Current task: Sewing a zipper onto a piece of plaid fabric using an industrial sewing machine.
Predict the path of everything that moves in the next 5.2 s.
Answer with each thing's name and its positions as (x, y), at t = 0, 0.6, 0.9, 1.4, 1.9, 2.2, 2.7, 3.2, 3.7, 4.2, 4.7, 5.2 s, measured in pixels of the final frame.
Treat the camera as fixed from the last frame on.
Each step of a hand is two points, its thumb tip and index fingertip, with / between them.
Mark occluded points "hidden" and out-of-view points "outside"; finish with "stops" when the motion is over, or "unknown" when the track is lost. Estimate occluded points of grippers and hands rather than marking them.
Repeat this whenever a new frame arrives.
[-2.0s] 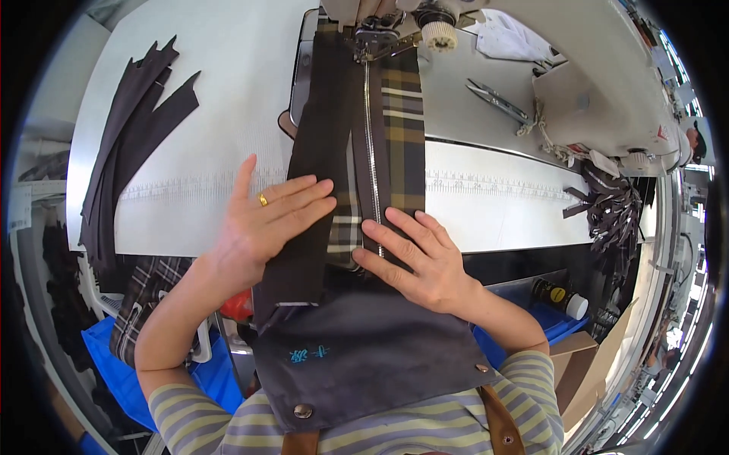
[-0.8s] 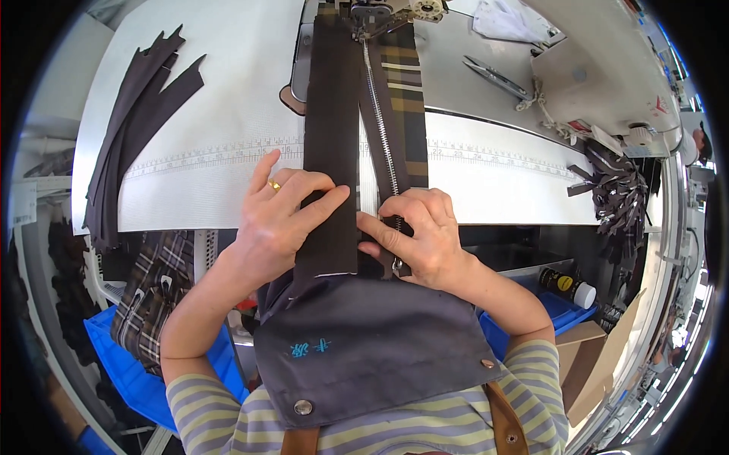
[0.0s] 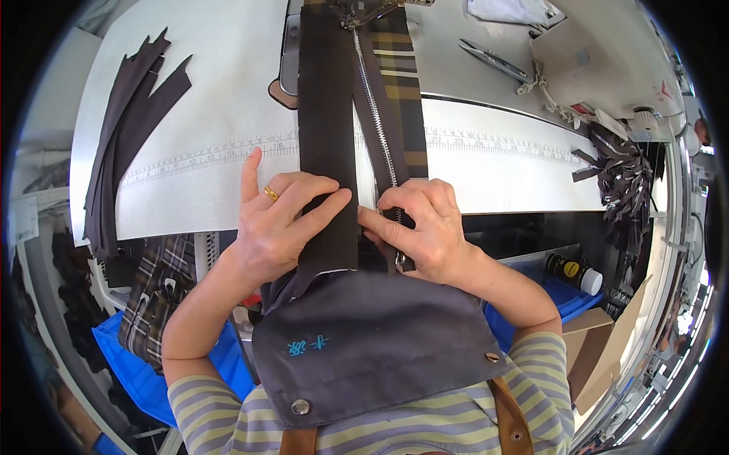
plaid fabric panel: (404, 125) (403, 130) (403, 130) (401, 132) (392, 97) (399, 121) (399, 128) (399, 129) (400, 128) (401, 117) (399, 102) (365, 149)
metal zipper on dark tape: (379, 127) (371, 131) (370, 132) (363, 136) (361, 146) (363, 124) (364, 130) (362, 127) (362, 126) (363, 118) (360, 92) (358, 62)
dark fabric strip: (327, 131) (326, 134) (328, 135) (329, 136) (330, 138) (331, 132) (333, 140) (331, 139) (330, 135) (332, 127) (333, 121) (324, 31)
left hand: (322, 218)/(340, 192) (309, 226)/(338, 190) (311, 226)/(339, 192) (331, 231)/(341, 194) (302, 222)/(338, 201) (297, 227)/(334, 210) (339, 92)/(341, 57) (326, 53)/(356, 43) (343, 82)/(349, 52) (332, 96)/(341, 57) (334, 94)/(342, 54) (337, 91)/(340, 53)
right hand: (379, 243)/(361, 213) (378, 251)/(373, 236) (380, 252)/(373, 240) (369, 255)/(361, 240) (386, 187)/(363, 137) (384, 237)/(358, 199) (381, 252)/(357, 227) (394, 244)/(361, 222) (391, 248)/(363, 224) (379, 241)/(360, 201) (376, 204)/(358, 159) (376, 138)/(354, 101)

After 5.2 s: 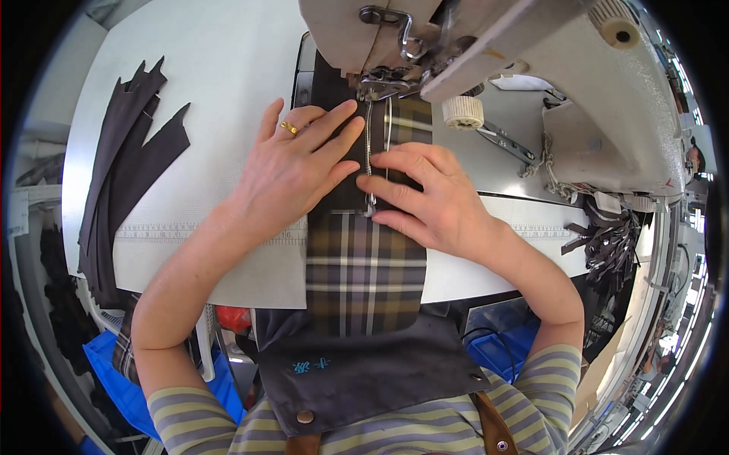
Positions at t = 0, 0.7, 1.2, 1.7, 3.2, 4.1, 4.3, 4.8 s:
plaid fabric panel: (370, 233) (360, 209) (360, 190) (362, 181) (361, 182) (341, 142) (342, 134) (338, 194)
metal zipper on dark tape: (370, 136) (370, 119) (371, 112) hidden hidden hidden hidden hidden
dark fabric strip: (336, 93) (334, 91) (329, 71) (328, 64) (328, 61) hidden hidden hidden
left hand: (345, 165)/(352, 124) (337, 154)/(355, 133) (342, 127)/(357, 114) (342, 120)/(359, 107) (339, 118)/(356, 107) (345, 101)/(350, 97) stops
right hand: (381, 219)/(363, 184) (391, 178)/(369, 151) (392, 150)/(368, 126) (405, 101)/(399, 114) (376, 126)/(378, 113) (342, 202)/(334, 180) (348, 191)/(347, 177) (339, 226)/(330, 152)

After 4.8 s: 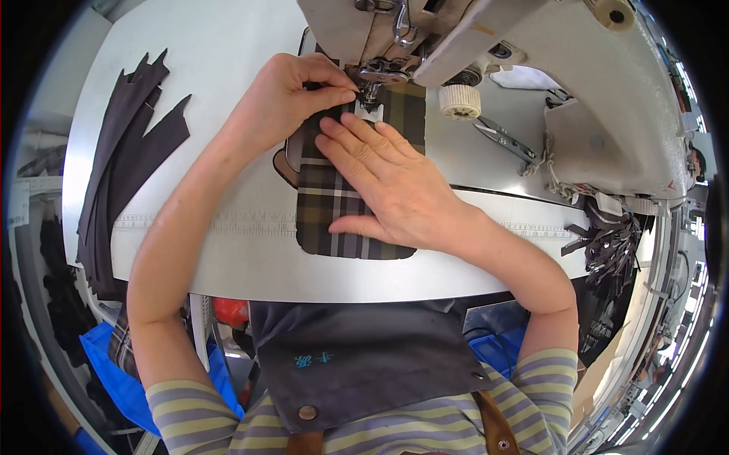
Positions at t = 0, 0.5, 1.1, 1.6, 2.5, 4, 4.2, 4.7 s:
plaid fabric panel: (336, 188) (333, 191) (360, 177) (357, 180) (359, 179) (358, 156) stops
left hand: (345, 94)/(348, 90) (345, 103)/(350, 98) (336, 118)/(350, 109) (337, 117)/(349, 110) (334, 116)/(349, 110) (325, 100)/(347, 97) stops
right hand: (336, 220)/(328, 144) (329, 230)/(316, 145) (396, 120)/(372, 102) (410, 139)/(370, 115) (402, 141)/(371, 113) unknown

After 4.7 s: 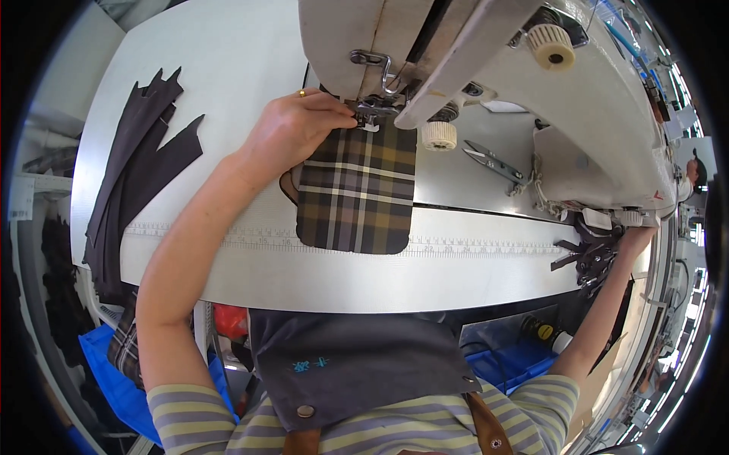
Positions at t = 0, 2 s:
plaid fabric panel: (357, 180) (292, 214)
left hand: (328, 125)/(348, 122) (276, 383)/(296, 354)
right hand: (666, 216)/(659, 204) (387, 157)/(402, 108)

